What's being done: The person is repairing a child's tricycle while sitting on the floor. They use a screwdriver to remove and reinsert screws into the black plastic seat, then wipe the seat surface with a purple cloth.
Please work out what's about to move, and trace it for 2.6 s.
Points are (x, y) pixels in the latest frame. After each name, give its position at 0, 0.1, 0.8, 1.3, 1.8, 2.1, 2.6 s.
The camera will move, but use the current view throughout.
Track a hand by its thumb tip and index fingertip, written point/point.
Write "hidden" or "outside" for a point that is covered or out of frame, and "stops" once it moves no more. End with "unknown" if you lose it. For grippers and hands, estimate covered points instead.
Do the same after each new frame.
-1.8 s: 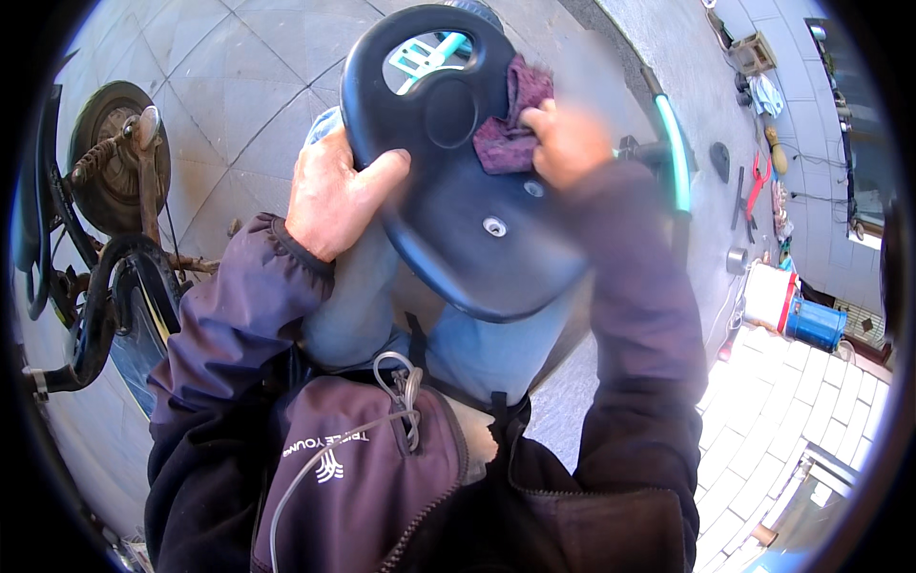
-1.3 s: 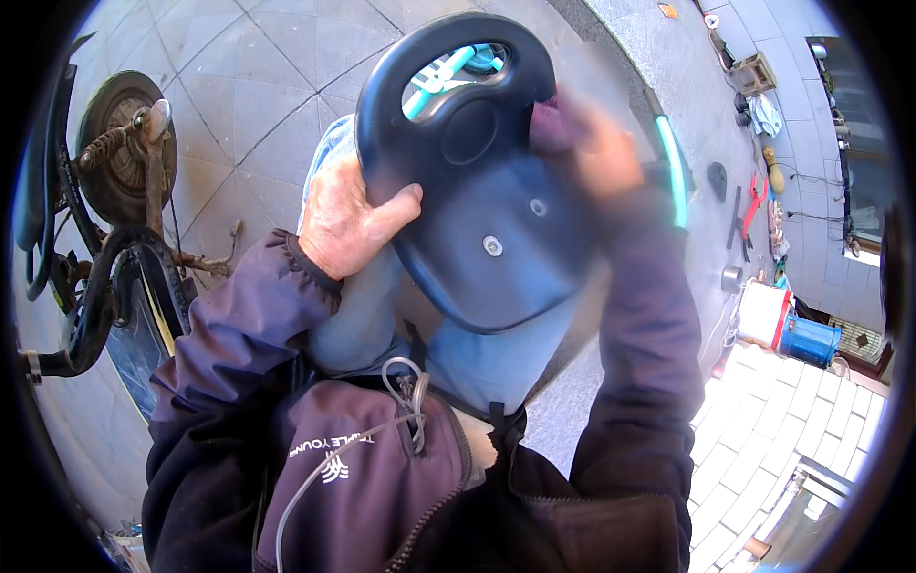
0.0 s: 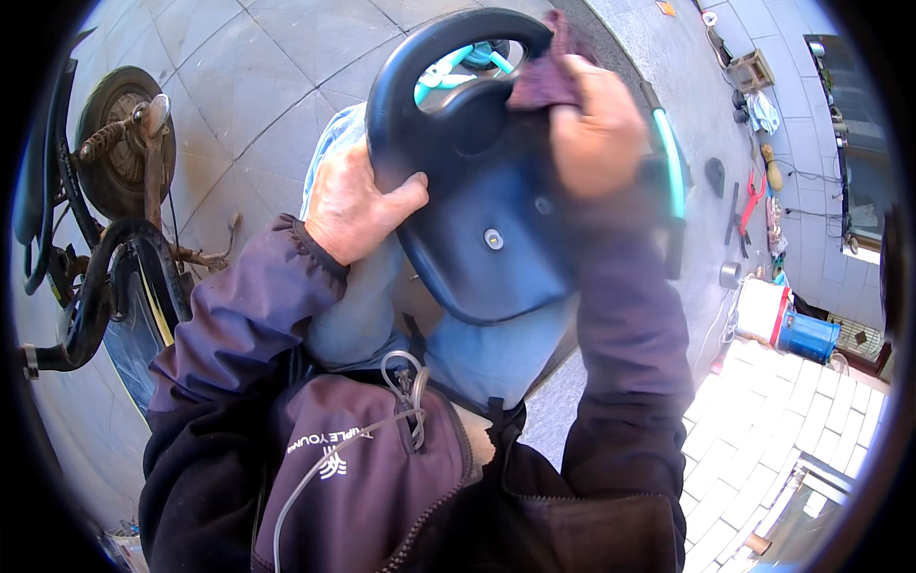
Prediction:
black plastic tricycle seat: (475, 169) (474, 173) (465, 174) (470, 185) (454, 194) (451, 195) (455, 215)
purple cloth: (550, 74) (521, 64) (532, 126) (585, 149) (532, 129) (506, 124) (464, 125)
left hand: (421, 184)/(417, 153) (427, 184)/(422, 153) (407, 176)/(403, 147) (403, 68)/(417, 75) (403, 78)/(413, 85) (402, 77)/(411, 86) (391, 63)/(413, 93)
right hand: (566, 97)/(567, 61) (516, 104)/(517, 71) (559, 172)/(540, 144) (614, 173)/(597, 162) (606, 152)/(609, 108) (522, 186)/(578, 114) (501, 189)/(497, 165)

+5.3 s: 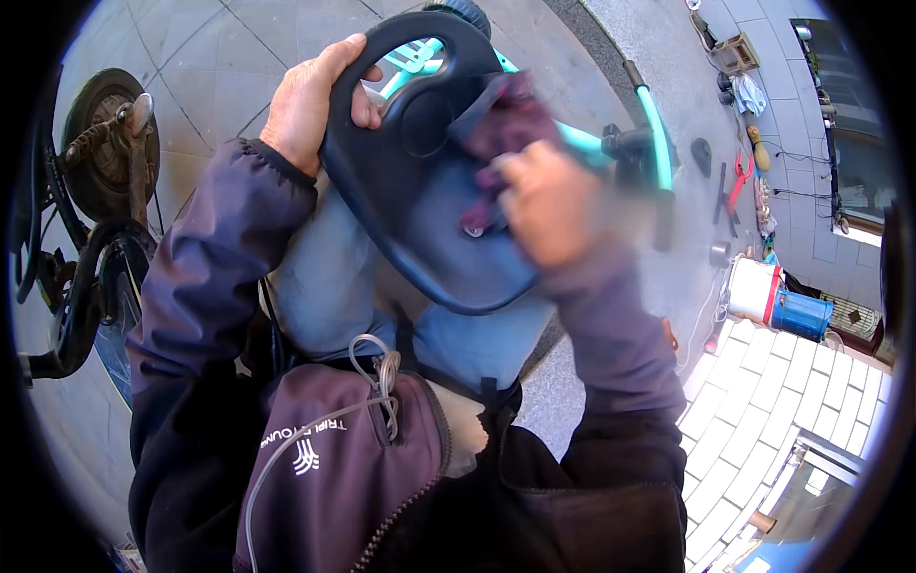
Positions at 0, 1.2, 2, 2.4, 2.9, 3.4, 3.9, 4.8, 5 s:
black plastic tricycle seat: (437, 169) (442, 173) (514, 170) (476, 102) (479, 107) (403, 133) (411, 230) (425, 192) (414, 174)
purple cloth: (504, 132) (533, 114) (559, 134) (552, 136) (560, 121) (534, 184) (380, 137) (509, 124) (543, 135)
left hand: (353, 37)/(377, 72) (378, 82)/(388, 92) (493, 193)/(500, 166) (499, 190)/(509, 169) (451, 128)/(477, 159) (402, 124)/(413, 142) (415, 229)/(418, 200) (386, 222)/(400, 209) (353, 185)/(371, 173)
right hand: (522, 181)/(518, 176) (535, 94)/(534, 79) (579, 195)/(587, 160) (573, 222)/(582, 174) (557, 192)/(582, 150) (549, 184)/(563, 175) (403, 188)/(400, 136) (519, 126)/(534, 108) (565, 118)/(569, 125)

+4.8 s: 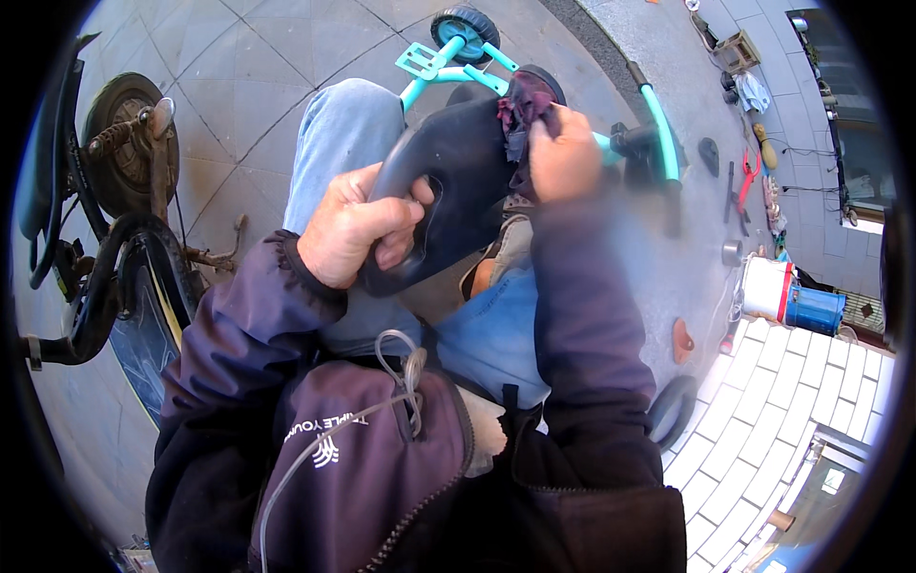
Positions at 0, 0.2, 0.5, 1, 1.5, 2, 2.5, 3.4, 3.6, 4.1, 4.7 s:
black plastic tricycle seat: (451, 179) (441, 160) (393, 134) (326, 161) (337, 167) (335, 161) (360, 156) (368, 155) (312, 160) (349, 165) (351, 162)
purple cloth: (524, 122) (556, 133) (526, 120) (466, 94) (365, 36) (414, 117) (473, 147) (534, 135) (478, 141) (398, 112) (397, 114)
left hand: (415, 206)/(427, 196) (385, 169)/(400, 161) (306, 134)/(331, 123) (220, 182)/(242, 177) (222, 150)/(260, 165) (242, 135)/(275, 158) (255, 125)/(286, 148) (264, 123)/(292, 150) stops
right hand: (533, 123)/(546, 106) (576, 116)/(580, 123) (569, 102)/(566, 105) (501, 62)/(501, 56) (382, 65)/(370, 42) (413, 201)/(385, 174) (446, 215)/(444, 187) (596, 109)/(581, 77) (599, 74)/(578, 44) (404, 169)/(413, 135) (389, 158)/(404, 65)

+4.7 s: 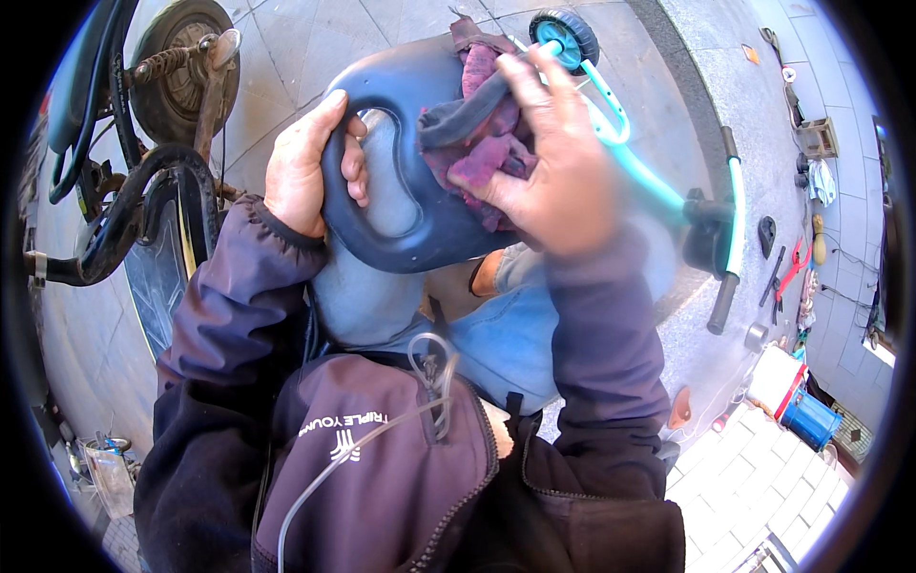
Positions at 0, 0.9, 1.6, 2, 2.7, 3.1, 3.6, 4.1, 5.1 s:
black plastic tricycle seat: (418, 160) (440, 151) (441, 167) (409, 225) (426, 209) (447, 158) (433, 168) (419, 190) (393, 209)
purple cloth: (484, 126) (587, 121) (515, 89) (361, 104) (383, 106) (398, 236) (487, 140) (388, 123) (513, 135)
left hand: (334, 94)/(360, 131) (323, 91)/(350, 127) (311, 81)/(376, 134) (287, 88)/(372, 124) (339, 84)/(383, 128) (348, 80)/(381, 130) (350, 83)/(373, 131) (347, 88)/(382, 108) (272, 155)/(294, 147)
right hand: (461, 173)/(506, 73) (579, 122)/(577, 104) (532, 76)/(537, 47) (391, 141)/(389, 120) (402, 110)/(398, 81) (374, 297)/(358, 272) (514, 146)/(510, 112) (396, 176)/(400, 158) (510, 105)/(507, 90)

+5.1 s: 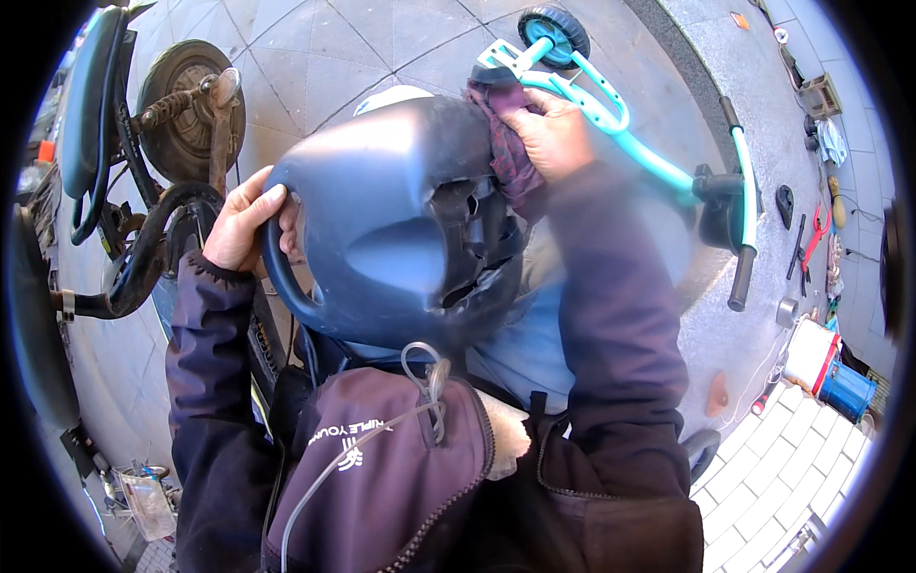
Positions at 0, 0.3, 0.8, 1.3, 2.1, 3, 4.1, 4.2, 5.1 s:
black plastic tricycle seat: (401, 222) (394, 240) (408, 225) (412, 227) (409, 222) (412, 224) (402, 224) stops
purple cloth: (508, 136) (406, 136) (505, 111) (521, 136) hidden (520, 160) (500, 203) (499, 209) (497, 177)
right hand: (500, 108)/(497, 93) (429, 126)/(413, 94) (494, 105)/(487, 94) (515, 123)/(513, 102) (511, 161)/(518, 132) (521, 140)/(515, 107) (512, 217)/(488, 184) (518, 222)/(489, 195) (507, 222)/(482, 190)

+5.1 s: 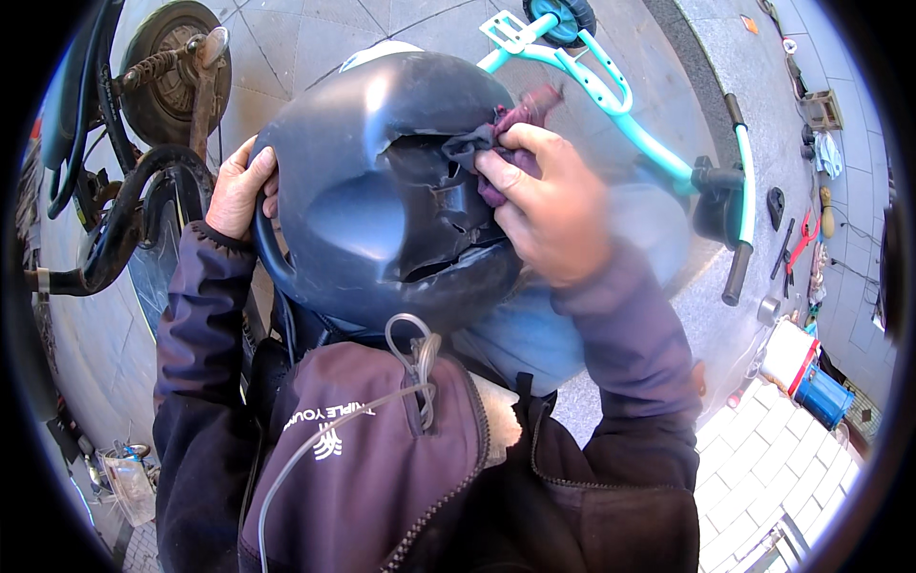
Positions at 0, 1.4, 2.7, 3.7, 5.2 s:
black plastic tricycle seat: (392, 193) (383, 198) (397, 206) (393, 201) (389, 215)
purple cloth: (501, 146) (471, 181) (540, 157) (477, 287) (459, 331)
right hand: (507, 195)/(484, 158) (483, 197)/(480, 179) (547, 179)/(540, 152) (509, 319)/(478, 289) (488, 341)/(462, 316)

